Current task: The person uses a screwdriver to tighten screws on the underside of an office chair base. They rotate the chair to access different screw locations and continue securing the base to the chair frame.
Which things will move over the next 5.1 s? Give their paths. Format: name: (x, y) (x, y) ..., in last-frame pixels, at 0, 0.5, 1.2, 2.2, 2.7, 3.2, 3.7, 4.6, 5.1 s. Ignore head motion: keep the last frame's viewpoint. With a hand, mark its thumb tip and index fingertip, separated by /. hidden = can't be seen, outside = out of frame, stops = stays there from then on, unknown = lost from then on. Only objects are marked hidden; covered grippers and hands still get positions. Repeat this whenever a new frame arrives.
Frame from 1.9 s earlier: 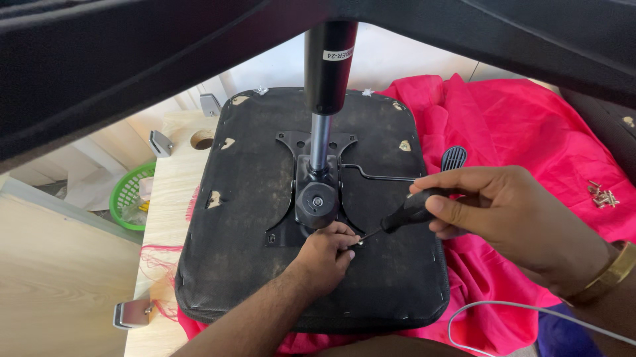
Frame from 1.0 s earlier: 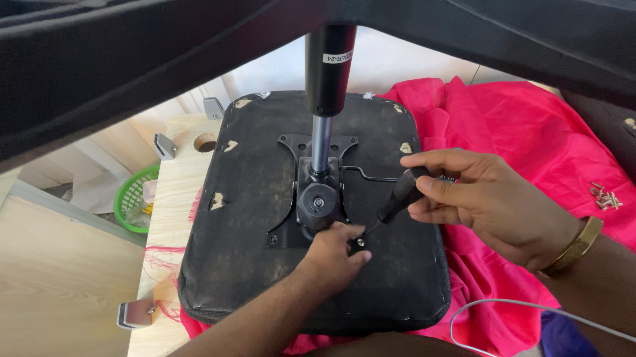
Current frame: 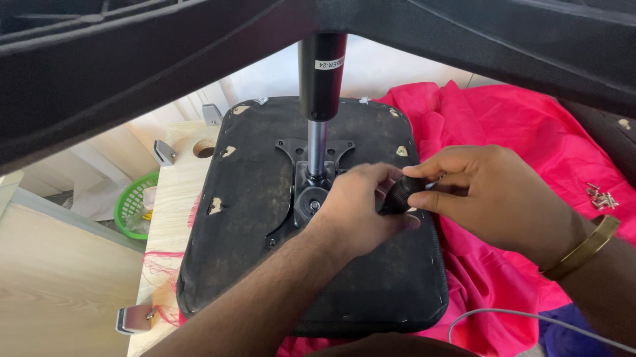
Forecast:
left hand: (412, 227)/(401, 183) (409, 228)/(399, 174) (401, 226)/(396, 176) (398, 228)/(394, 180) (353, 211)/(365, 173) (367, 191)/(379, 161) (416, 218)/(422, 171) (412, 226)/(408, 162) (410, 232)/(405, 167)
right hand: (420, 203)/(413, 179) (415, 205)/(414, 182) (410, 210)/(403, 187) (408, 215)/(395, 186) (417, 214)/(415, 189) (419, 200)/(421, 183) (418, 207)/(426, 195) (419, 212)/(420, 187) (427, 215)/(418, 185)

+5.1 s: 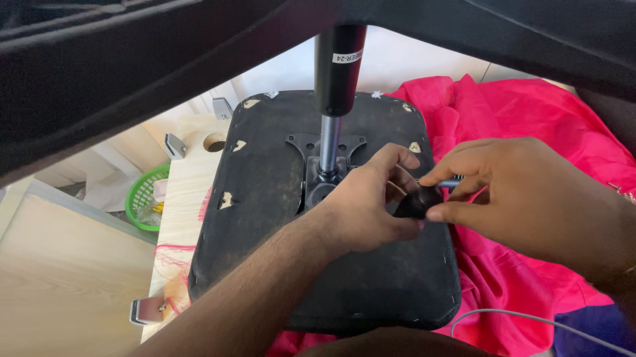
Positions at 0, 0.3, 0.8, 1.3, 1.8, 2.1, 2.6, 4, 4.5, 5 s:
black-handled flathead screwdriver: (412, 204) (409, 203) (413, 200) (417, 202) (419, 198) (412, 201) (409, 221) (422, 240) stops
left hand: (419, 233)/(415, 166) (419, 228)/(416, 162) (417, 219)/(414, 159) (417, 221)/(413, 160) (417, 219)/(417, 163) (423, 230)/(425, 174) (381, 235)/(384, 196) (358, 280)/(361, 244) stops
right hand: (438, 216)/(428, 185) (433, 204)/(427, 187) (433, 203)/(430, 185) (430, 210)/(418, 185) (430, 210)/(424, 181) (417, 207)/(424, 187) (436, 228)/(424, 200) (435, 259)/(431, 237) (433, 261)/(431, 241) (430, 262)/(429, 240)

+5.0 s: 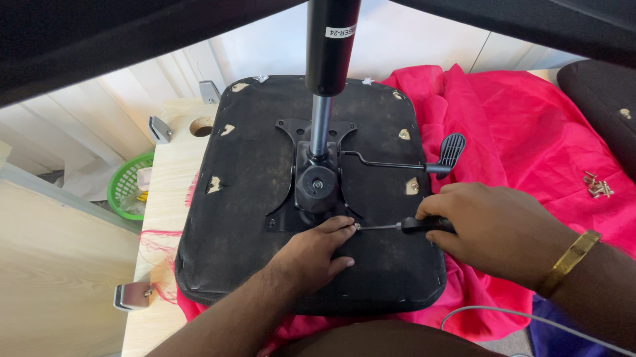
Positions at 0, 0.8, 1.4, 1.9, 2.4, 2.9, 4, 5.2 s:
black-handled flathead screwdriver: (414, 225) (409, 212) (404, 214) (411, 220) (409, 212) (414, 217) (525, 223) (520, 212)
left hand: (351, 263)/(354, 227) (348, 263)/(352, 228) (349, 264)/(354, 226) (350, 265)/(352, 231) (350, 263)/(354, 230) (352, 264)/(354, 229) (349, 271)/(358, 229) (350, 276)/(357, 236)
right hand: (425, 242)/(425, 221) (422, 222)/(413, 205) (419, 231)/(416, 210) (413, 226)/(439, 221) (407, 219)/(432, 211) (418, 222)/(448, 220) (510, 238)/(511, 233) (502, 223)/(517, 231)

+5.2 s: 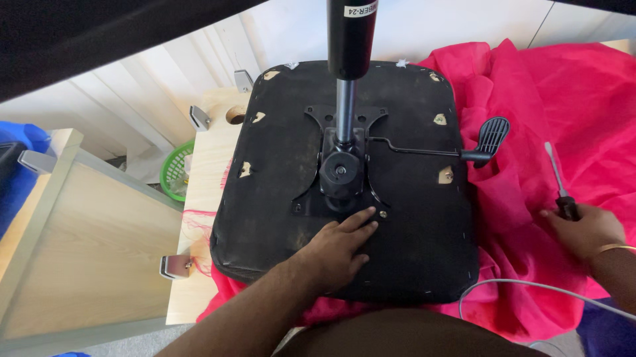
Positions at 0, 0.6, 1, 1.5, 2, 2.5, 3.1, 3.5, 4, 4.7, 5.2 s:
black-handled flathead screwdriver: (566, 204) (547, 213) (602, 222) (553, 216) (553, 212) (546, 222) (405, 241) (381, 236) (405, 233) stops
brass-coloured screw: hidden hidden hidden hidden hidden hidden (384, 253) (338, 232) (292, 211) (298, 206) (294, 207)
left hand: (366, 261)/(376, 222) (365, 258)/(374, 221) (366, 260)/(375, 222) (366, 262)/(374, 225) (367, 262)/(374, 222) (368, 261)/(377, 222) (381, 264)/(384, 244) (346, 241)/(350, 232) (286, 212)/(293, 209) (297, 207)/(300, 209) (301, 216)/(299, 207)
right hand: (543, 215)/(562, 225) (535, 227)/(542, 217) (571, 231)/(569, 230) (539, 231)/(547, 224) (544, 230)/(554, 220) (523, 224)/(533, 219) (393, 263)/(395, 259) (376, 254)/(369, 240) (405, 254)/(396, 245) (404, 256)/(394, 244) (399, 255)/(395, 245)

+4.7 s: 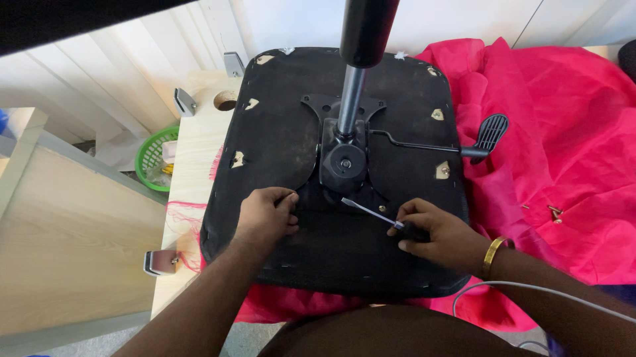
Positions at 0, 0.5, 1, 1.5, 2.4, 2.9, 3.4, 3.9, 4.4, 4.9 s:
black-handled flathead screwdriver: (403, 228) (406, 229) (389, 198) (393, 176) (459, 207) (624, 257) (561, 211) (576, 214) (589, 211) (445, 215)
brass-coloured screw: (295, 195) (292, 196) (293, 196) (287, 191) (291, 192) (298, 195) (316, 206) (479, 201) hidden hidden
brass-coloured screw: hidden hidden hidden hidden hidden hidden hidden (554, 206) (557, 209) (416, 234)
left hand: (295, 197)/(297, 199) (298, 206)/(296, 196) (299, 201)/(298, 197) (292, 196)/(291, 189) (292, 198)/(297, 188) (294, 197)/(298, 188) (327, 212)/(325, 201) (467, 206)/(463, 194) (369, 236)/(364, 230) (412, 260)/(416, 247)
right hand: (403, 248)/(392, 236) (399, 247)/(394, 237) (420, 227)/(391, 197) (424, 196)/(407, 165) (473, 239)/(465, 212) (582, 261)/(591, 267) (545, 230)/(543, 221) (553, 226)/(559, 228) (557, 220)/(560, 222) (426, 246)/(423, 242)

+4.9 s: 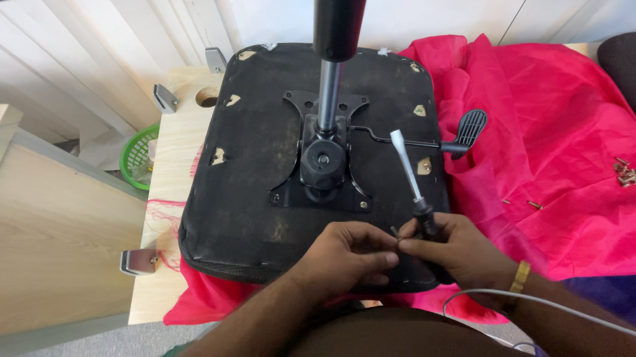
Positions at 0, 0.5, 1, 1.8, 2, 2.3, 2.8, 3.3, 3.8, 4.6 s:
black-handled flathead screwdriver: (423, 213) (366, 223) (389, 202) (324, 183) (307, 182) (302, 179) (294, 176) (288, 171) (264, 159) (269, 160)
brass-coloured screw: (395, 232) (328, 212) (275, 196) (273, 195) (272, 195) (271, 192) (270, 193) (270, 194) (271, 190) (274, 189)
left hand: (390, 259)/(394, 245) (320, 233)/(324, 223) (272, 197)/(278, 198) (281, 204)/(281, 191) (279, 204)/(272, 195) (278, 201)/(276, 199) stops
right hand: (404, 244)/(402, 241) (361, 253)/(353, 237) (405, 235)/(388, 210) (355, 197)/(343, 186) (338, 185)/(327, 186) (332, 180)/(317, 180) (326, 179)/(312, 177) (322, 169)/(300, 143) (274, 174)/(244, 150) (288, 153)/(254, 156)

